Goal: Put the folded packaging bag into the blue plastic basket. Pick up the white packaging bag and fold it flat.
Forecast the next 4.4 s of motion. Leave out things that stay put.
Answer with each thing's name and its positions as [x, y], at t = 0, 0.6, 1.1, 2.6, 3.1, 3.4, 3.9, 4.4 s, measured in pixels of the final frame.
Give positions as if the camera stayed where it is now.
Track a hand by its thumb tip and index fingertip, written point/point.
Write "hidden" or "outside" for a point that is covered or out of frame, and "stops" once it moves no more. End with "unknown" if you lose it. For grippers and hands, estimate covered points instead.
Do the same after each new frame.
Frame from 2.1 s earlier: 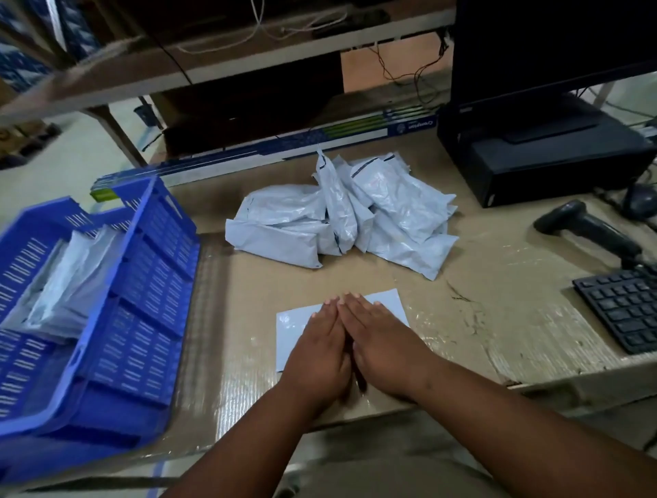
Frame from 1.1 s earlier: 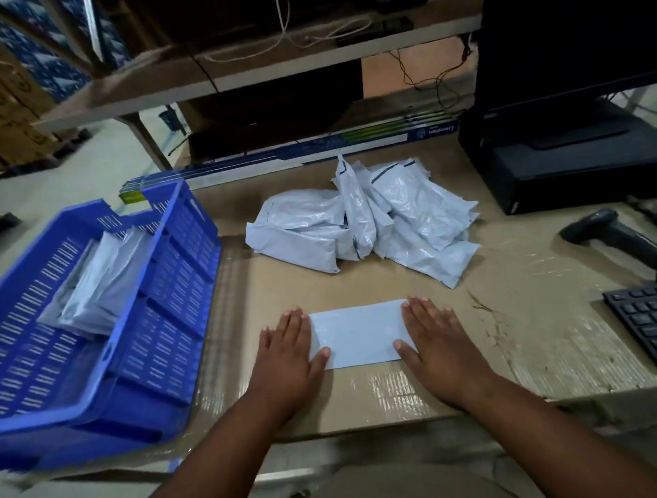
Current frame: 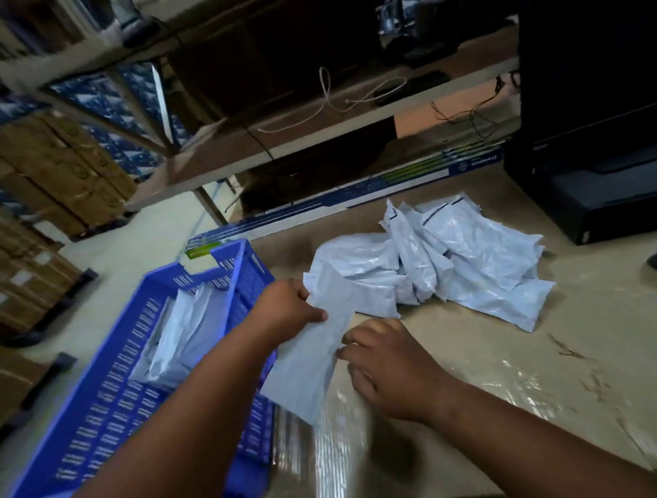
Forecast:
white packaging bag: [311, 344] [180, 306] [205, 334] stops
white packaging bag: [361, 298] [361, 298] [361, 298] [356, 294] [360, 325] [387, 368] [425, 374] [425, 396]
left hand: [325, 314]/[306, 310] [177, 275]/[165, 279] [202, 306]/[201, 304] [316, 295]/[313, 287] [336, 344]/[339, 321] [355, 399]/[362, 376] [360, 385]/[361, 395] [368, 392]/[349, 381]
right hand: [353, 368]/[341, 357] [204, 317]/[202, 304] [206, 319]/[205, 323] [381, 305]/[383, 291] [386, 338]/[384, 332] [445, 389]/[425, 366] [485, 351]/[480, 345] [476, 353]/[479, 336]

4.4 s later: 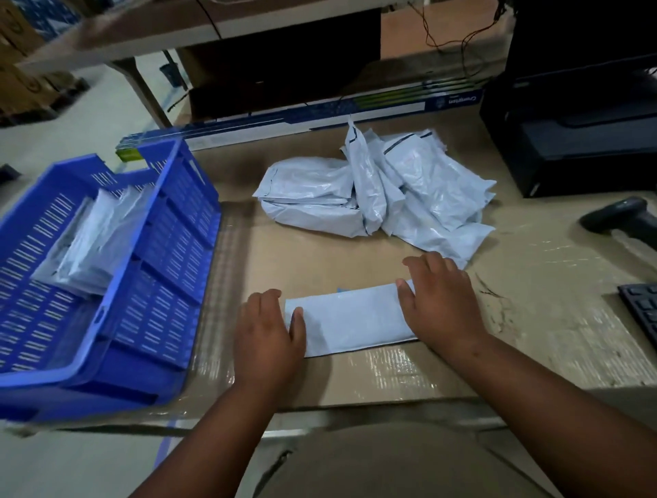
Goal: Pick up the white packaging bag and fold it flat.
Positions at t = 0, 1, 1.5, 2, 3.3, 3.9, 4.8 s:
left hand: [295, 309]/[278, 298] [373, 322]/[369, 285] [352, 325]/[346, 291] [349, 324]/[343, 288] [341, 340]/[330, 301] [358, 336]/[359, 298] [334, 335]/[319, 298]
right hand: [406, 283]/[412, 268] [382, 316]/[378, 280] [360, 312]/[353, 287] [360, 318]/[356, 286] [364, 334]/[362, 293] [369, 336]/[365, 296] [379, 339]/[385, 294]

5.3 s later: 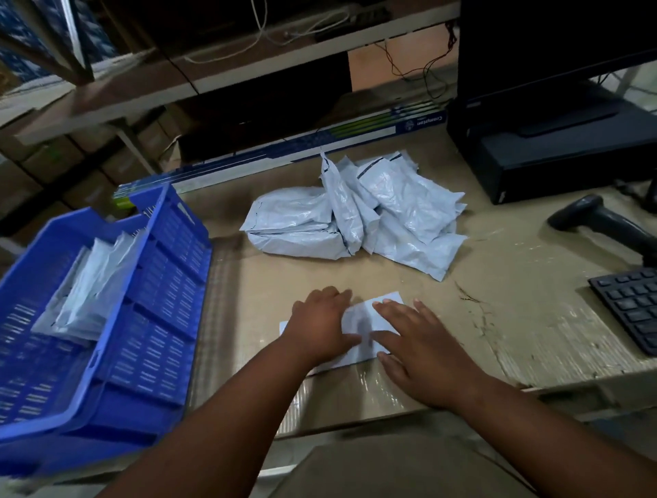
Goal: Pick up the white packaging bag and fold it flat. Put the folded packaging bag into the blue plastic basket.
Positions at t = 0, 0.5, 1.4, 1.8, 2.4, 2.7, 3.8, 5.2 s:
white packaging bag: [351, 334] [296, 320] [84, 255] [116, 282] [121, 289] stops
white packaging bag: [298, 244] [298, 244] [298, 244] [298, 244] [298, 244] [298, 244] [321, 332] [320, 354]
left hand: [358, 337]/[351, 296] [306, 298]/[284, 294] [87, 229]/[61, 239] [110, 245]/[110, 249] [111, 257]/[107, 258] [117, 233]/[103, 238] [323, 364]/[310, 314] [265, 354]/[263, 327]
right hand: [383, 354]/[375, 339] [339, 342]/[334, 333] [104, 284]/[107, 271] [109, 279]/[121, 279] [107, 278]/[116, 274] [156, 253]/[160, 244] [349, 356]/[337, 315] [287, 333]/[292, 308]

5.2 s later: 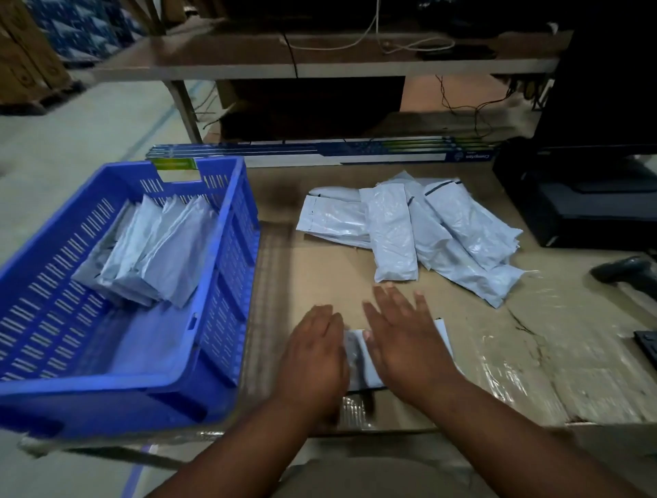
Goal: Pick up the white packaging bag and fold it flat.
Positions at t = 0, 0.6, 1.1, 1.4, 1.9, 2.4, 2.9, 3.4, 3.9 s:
white packaging bag: [375, 357] [389, 357] [388, 356] [380, 360] [379, 367] [376, 366] [374, 348] [388, 348] [381, 351]
left hand: [337, 348]/[333, 320] [345, 356]/[338, 324] [345, 357]/[337, 325] [377, 357]/[372, 319] [384, 357]/[376, 323] [383, 358]/[377, 325] [348, 364]/[338, 326] [342, 375]/[340, 333] [400, 370]/[401, 330]
right hand: [369, 331]/[368, 307] [353, 349]/[352, 320] [354, 348]/[350, 318] [396, 336]/[392, 306] [391, 349]/[389, 317] [389, 346]/[388, 313] [390, 335]/[394, 308] [358, 376]/[357, 337] [402, 368]/[414, 326]

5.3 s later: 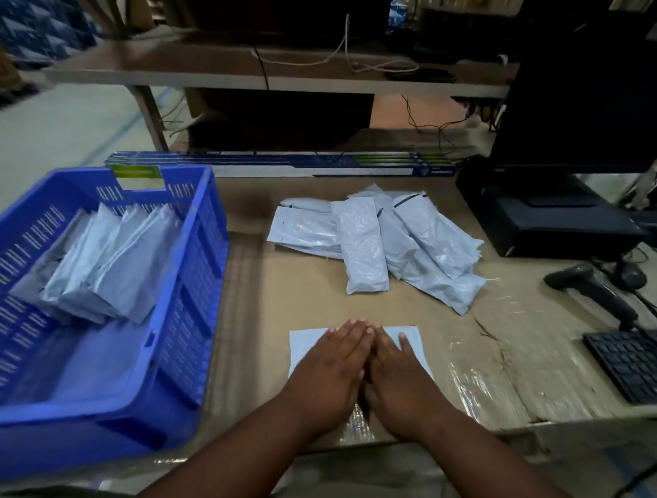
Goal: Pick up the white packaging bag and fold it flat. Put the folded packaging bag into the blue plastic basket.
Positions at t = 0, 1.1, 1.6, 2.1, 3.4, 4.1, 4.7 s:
white packaging bag: [357, 357] [337, 313] [197, 238] [139, 226] [153, 234] [152, 248] [152, 248]
left hand: [356, 371]/[365, 332] [341, 302]/[322, 298] [194, 217]/[171, 213] [136, 211]/[113, 212] [189, 245]/[185, 240] [295, 211]/[288, 208] [337, 279]/[324, 272]
right hand: [362, 375]/[358, 333] [369, 353]/[358, 338] [236, 299]/[215, 264] [171, 267]/[161, 243] [152, 258]/[150, 238] [306, 246]/[303, 226] [342, 280]/[369, 239]

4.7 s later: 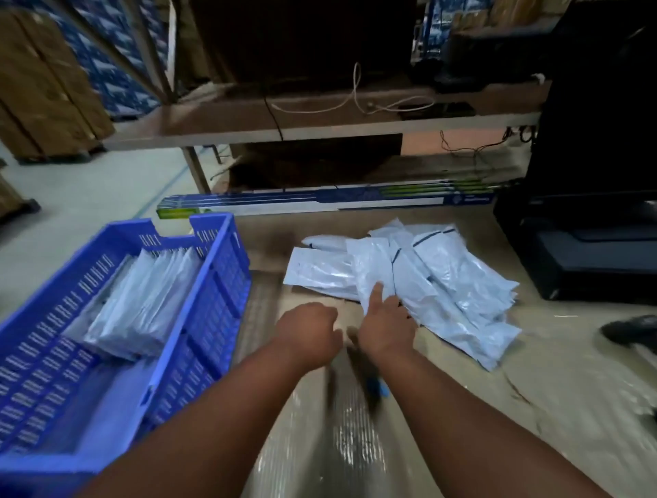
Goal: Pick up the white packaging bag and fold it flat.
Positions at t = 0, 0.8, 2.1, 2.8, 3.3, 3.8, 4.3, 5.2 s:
white packaging bag: [374, 275] [358, 394] [358, 408] [365, 409] [364, 406] [361, 408] [354, 406] [367, 407]
left hand: [342, 330]/[332, 320] [348, 423]/[340, 376] [378, 412]/[379, 374] [376, 409]/[375, 367] [348, 411]/[350, 378] [348, 409]/[349, 371] [333, 412]/[322, 365] [362, 436]/[360, 385]
right hand: [355, 326]/[383, 283] [372, 399]/[370, 365] [385, 403]/[381, 366] [387, 401]/[389, 363] [364, 408]/[360, 373] [358, 408]/[361, 369] [365, 409]/[379, 362] [381, 427]/[386, 380]

